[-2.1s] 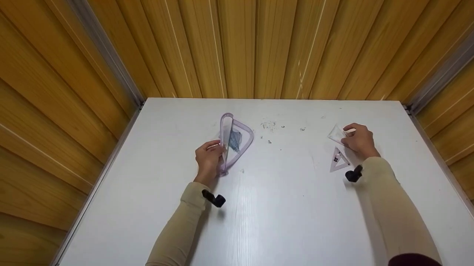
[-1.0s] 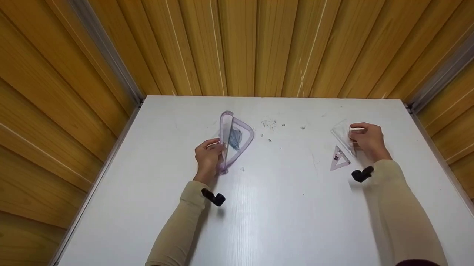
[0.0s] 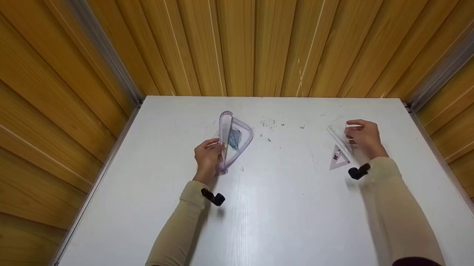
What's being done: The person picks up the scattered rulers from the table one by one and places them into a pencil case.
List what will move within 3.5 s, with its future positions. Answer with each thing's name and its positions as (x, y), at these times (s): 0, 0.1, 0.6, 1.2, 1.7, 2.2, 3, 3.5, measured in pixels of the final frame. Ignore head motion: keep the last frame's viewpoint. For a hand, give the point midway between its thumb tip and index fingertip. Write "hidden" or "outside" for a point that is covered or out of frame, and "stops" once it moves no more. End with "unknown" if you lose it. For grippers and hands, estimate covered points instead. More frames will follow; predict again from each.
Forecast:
clear triangle ruler: (339, 133) (339, 133) (333, 130) (321, 127) (313, 125) (304, 125) (293, 125) (287, 125)
right hand: (349, 129) (348, 129) (342, 126) (332, 123) (322, 121) (313, 122) (302, 122) (296, 122)

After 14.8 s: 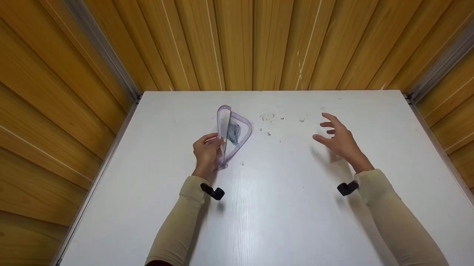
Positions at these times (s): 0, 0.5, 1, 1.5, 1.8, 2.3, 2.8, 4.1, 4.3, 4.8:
right hand: (322, 127) (336, 134) (345, 141) (345, 147) (345, 148) (347, 149) (346, 151) (346, 146) stops

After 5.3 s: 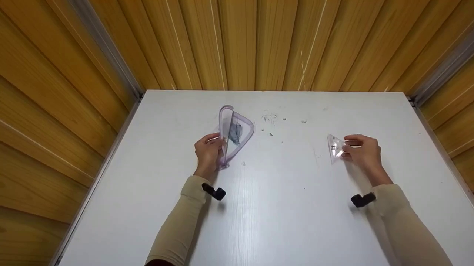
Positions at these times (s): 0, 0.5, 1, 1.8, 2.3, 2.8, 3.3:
pink triangle ruler with dark print: (335, 147) (334, 146) (329, 141) (316, 134) (305, 132) (289, 129) (278, 128)
right hand: (347, 146) (347, 145) (342, 141) (329, 132) (317, 128) (301, 125) (289, 121)

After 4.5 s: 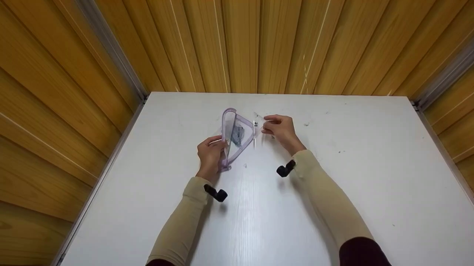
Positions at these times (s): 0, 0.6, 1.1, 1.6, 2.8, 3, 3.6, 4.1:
pink triangle ruler with dark print: (258, 127) (248, 128) (241, 130) (237, 132) (234, 132) (235, 133) (235, 133) hidden
right hand: (268, 124) (257, 126) (250, 128) (244, 130) (243, 132) (243, 132) (244, 130) (249, 123)

